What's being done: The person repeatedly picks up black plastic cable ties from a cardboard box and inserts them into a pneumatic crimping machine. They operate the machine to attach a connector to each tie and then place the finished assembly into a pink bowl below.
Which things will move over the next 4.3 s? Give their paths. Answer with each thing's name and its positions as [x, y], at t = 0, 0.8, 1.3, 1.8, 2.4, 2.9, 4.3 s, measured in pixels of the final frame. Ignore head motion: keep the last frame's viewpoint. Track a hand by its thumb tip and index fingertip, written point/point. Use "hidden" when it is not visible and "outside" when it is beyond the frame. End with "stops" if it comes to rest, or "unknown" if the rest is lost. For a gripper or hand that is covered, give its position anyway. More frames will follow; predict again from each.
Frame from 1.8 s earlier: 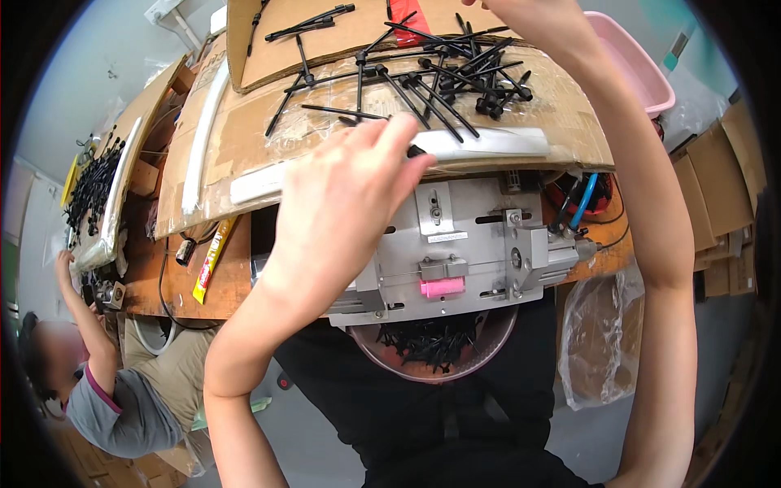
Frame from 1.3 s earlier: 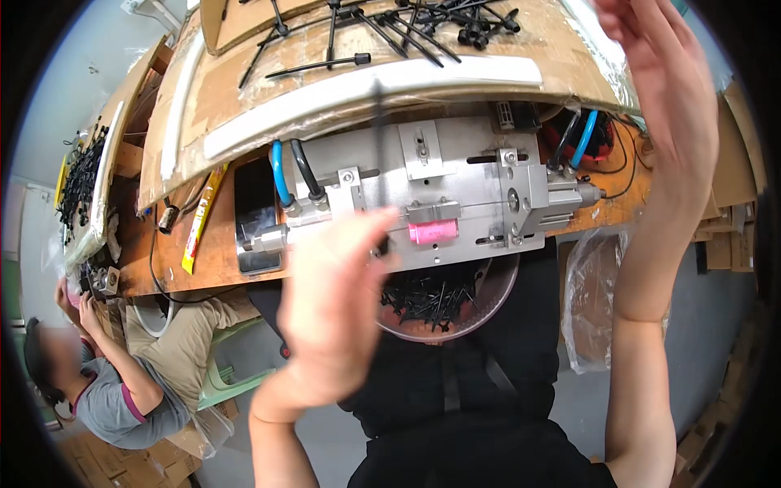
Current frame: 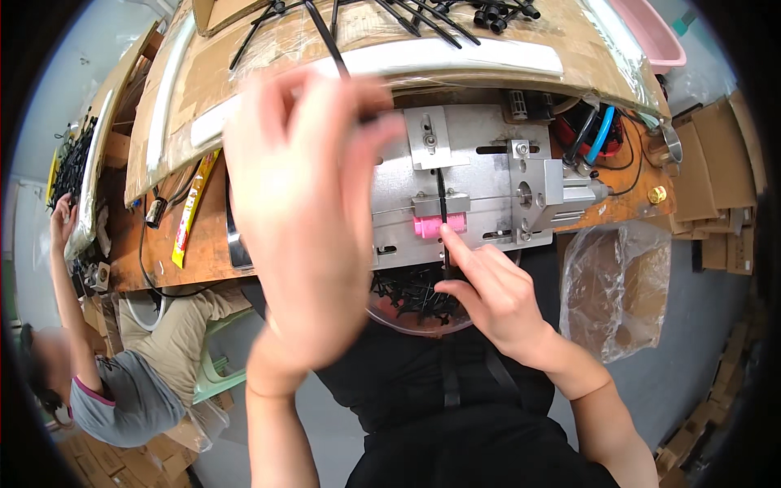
black cable tie: [333, 51] [442, 231] hidden hidden hidden hidden hidden
black cable tie: hidden hidden outside [391, 200] [425, 197] hidden hidden
black cable tie: hidden hidden hidden hidden [523, 217] [439, 221] hidden
black cable tie: hidden hidden hidden [247, 33] [247, 33] [341, 32] [443, 234]
left hand: [369, 122]/[361, 99] [381, 105]/[414, 51] [289, 34]/[290, 18] [399, 284]/[394, 217] [426, 261]/[429, 187] [344, 29]/[339, 19] [262, 41]/[285, 11]
right hand: [444, 284]/[445, 226] [530, 105]/[532, 72] outside unknown

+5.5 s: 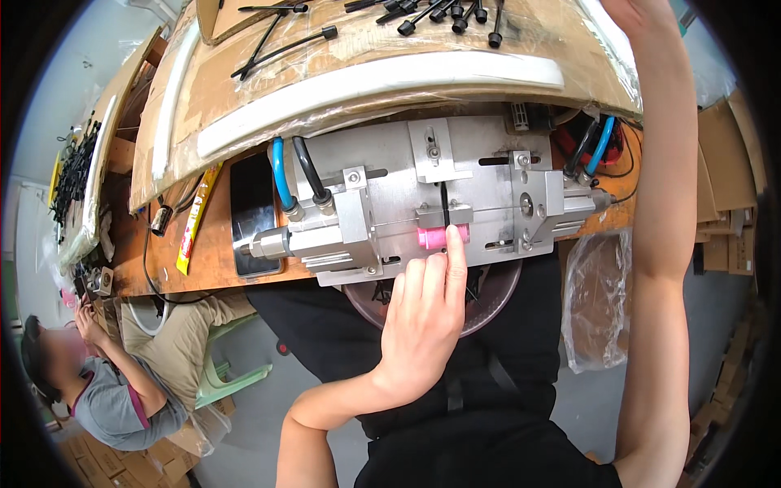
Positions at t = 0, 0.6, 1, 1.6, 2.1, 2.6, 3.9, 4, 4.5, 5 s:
black cable tie: [447, 215] [441, 238] [441, 238] hidden hidden hidden hidden hidden hidden hidden
black cable tie: [287, 50] [300, 42] [329, 71] [437, 216] [443, 213] hidden hidden hidden hidden hidden
black cable tie: hidden hidden hidden hidden [513, 217] [445, 231] hidden hidden hidden hidden
black cable tie: hidden hidden hidden [320, 39] [320, 39] [320, 39] [433, 217] [433, 216] hidden hidden
black cable tie: hidden hidden hidden hidden hidden hidden [571, 235] [535, 241] [448, 230] hidden
black cable tie: hidden hidden hidden hidden hidden hidden hidden hidden [486, 19] [464, 21]
left hand: [436, 286]/[449, 225] [322, 42]/[297, 30] [357, 72]/[319, 62] [435, 289]/[439, 237] [436, 288]/[439, 223] [409, 277]/[414, 209] [453, 281]/[450, 224] [447, 279]/[442, 220] [444, 43]/[435, 35] [371, 126]/[362, 18]

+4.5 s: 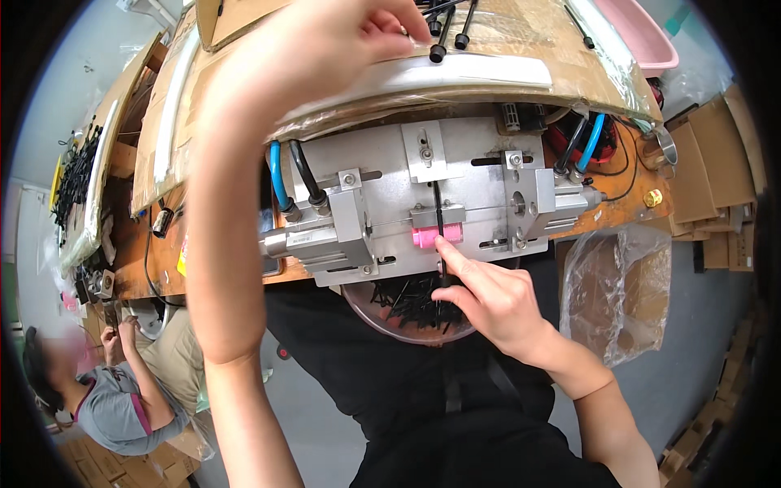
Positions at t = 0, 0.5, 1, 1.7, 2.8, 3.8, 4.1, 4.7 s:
black cable tie: hidden [348, 73] [434, 222] [423, 273] hidden hidden hidden hidden
black cable tie: [467, 21] [448, 24] [444, 122] [432, 256] hidden hidden hidden hidden
black cable tie: [264, 92] [264, 92] [264, 92] [263, 85] [436, 235] hidden hidden hidden
black cable tie: hidden hidden hidden [597, 87] [633, 101] [431, 264] hidden hidden
black cable tie: hidden hidden hidden hidden hidden hidden [326, 48] [436, 239]
black cable tie: hidden hidden hidden hidden hidden hidden [373, 48] [432, 164]
left hand: [427, 46]/[419, 39] [358, 129]/[345, 26] [428, 292]/[436, 235] [224, 97]/[230, 96] [430, 308]/[437, 254] [373, 273]/[365, 205] [319, 53]/[321, 40] [443, 318]/[437, 261]
right hand: [441, 295]/[439, 239] [461, 29]/[448, 20] [621, 4]/outside [438, 312]/[433, 262] [662, 165]/[645, 121] [453, 304]/[448, 246] [373, 32]/[381, 24] outside

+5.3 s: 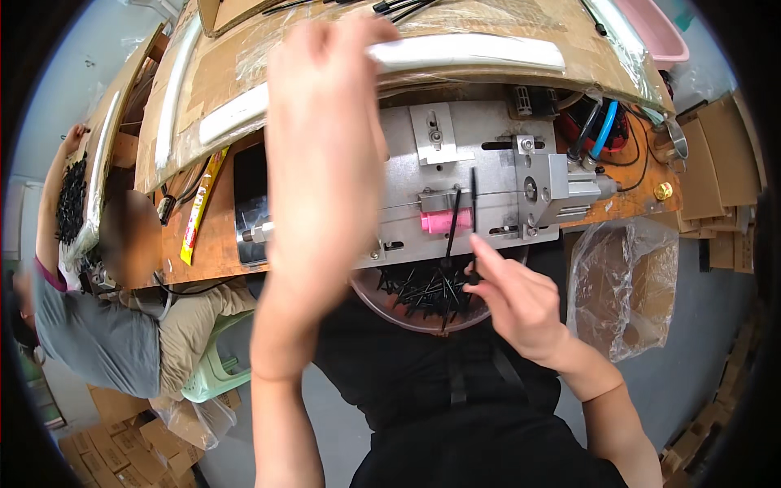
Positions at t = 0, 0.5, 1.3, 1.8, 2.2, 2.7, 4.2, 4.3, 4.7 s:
black cable tie: [473, 220] [432, 223] hidden hidden hidden hidden hidden hidden hidden
black cable tie: hidden [315, 60] [436, 219] hidden hidden hidden hidden hidden hidden
black cable tie: [415, 9] [415, 9] [476, 217] [434, 216] hidden hidden hidden hidden hidden
black cable tie: hidden hidden hidden [385, 61] [430, 204] hidden hidden hidden hidden
black cable tie: hidden hidden hidden hidden hidden hidden [436, 202] [438, 200] [436, 228]
black cable tie: hidden hidden hidden hidden hidden hidden [646, 18] [655, 42] [447, 222]
left hand: [355, 67]/[383, 26] [327, 158]/[326, 79] [369, 73]/[384, 34] [375, 193]/[389, 85] [431, 277]/[437, 214] [392, 0]/outside [428, 277]/[438, 216] [431, 278]/[442, 214] [317, 34]/[337, 14]
right hand: [474, 285]/[475, 236] [480, 134]/[450, 93] [464, 281]/[472, 253] [445, 284]/[436, 232] [467, 279]/[488, 220] outside [679, 77]/[649, 44] [659, 118]/[647, 78] [446, 280]/[447, 228]

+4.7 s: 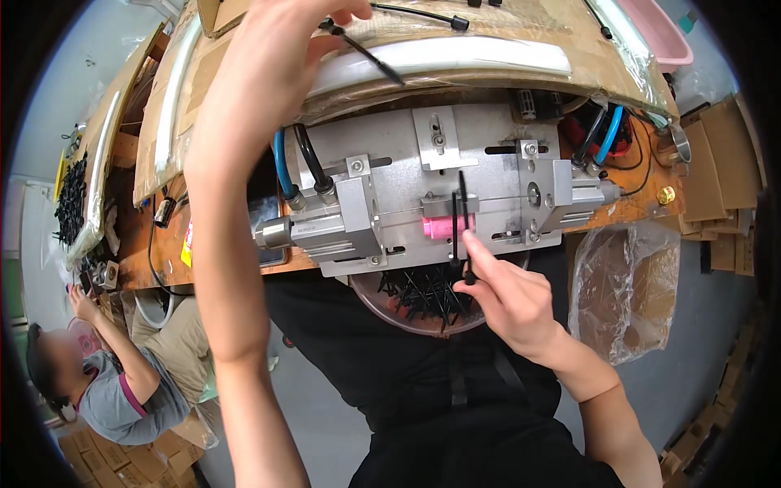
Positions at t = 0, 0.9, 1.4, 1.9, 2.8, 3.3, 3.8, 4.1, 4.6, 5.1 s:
black cable tie: [364, 52] [457, 206] [457, 206] hidden hidden hidden hidden hidden hidden hidden
black cable tie: [416, 12] [416, 12] [416, 12] [462, 20] [461, 201] hidden hidden hidden hidden hidden
black cable tie: [299, 22] [299, 22] [299, 22] [299, 22] [299, 22] [312, 16] [460, 208] [462, 203] hidden hidden
black cable tie: hidden hidden hidden hidden [642, 69] [458, 222] hidden hidden hidden hidden
black cable tie: hidden hidden hidden hidden [419, 12] [419, 12] [404, 15] [613, 57] [457, 217] hidden
black cable tie: hidden hidden hidden hidden outside outside outside outside [341, 11] [458, 210]
left hand: [341, 24]/[362, 5] [459, 278]/[460, 219] [449, 279]/[458, 220] [465, 30]/[444, 5] [453, 281]/[468, 217] [320, 30]/[313, 25] [448, 285]/[462, 225] [455, 278]/[473, 212] [341, 14]/outside [448, 284]/[460, 228]
right hand: [462, 283]/[467, 231] [524, 271]/[536, 209] [522, 269]/[537, 211] outside [638, 145]/[638, 99] [461, 279]/[458, 230] outside [590, 71]/[587, 46] [456, 284]/[456, 227] outside

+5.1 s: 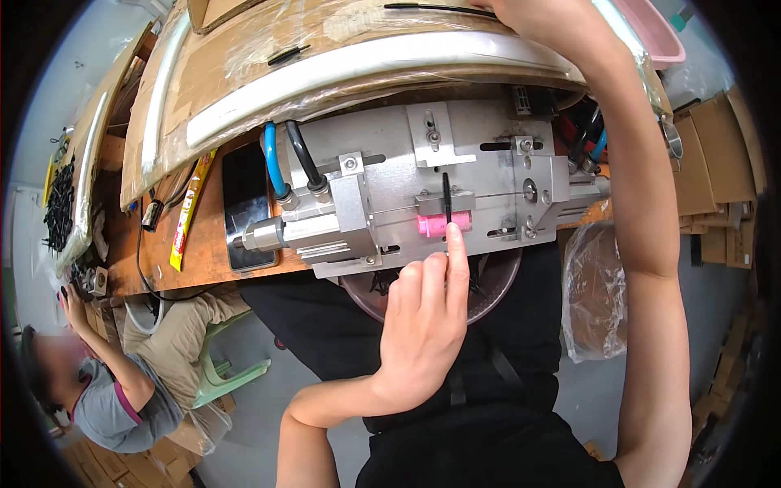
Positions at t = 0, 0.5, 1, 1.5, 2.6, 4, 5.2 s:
black cable tie: [442, 9] [451, 12] outside [441, 203] hidden hidden hidden
black cable tie: [595, 14] [595, 14] [595, 14] [595, 14] [614, 23] [638, 257] [417, 200]
left hand: [440, 283]/[451, 225] [457, 272]/[457, 203] [506, 58]/[515, 31] [433, 275]/[445, 217] [604, 34]/[608, 14] [566, 325]/[613, 282] [409, 296]/[438, 219]
right hand: outside [598, 41]/[583, 25] [680, 116]/[663, 100] [662, 172]/[645, 156] [618, 222]/[620, 203] [655, 237]/[649, 224] [617, 240]/[604, 227]

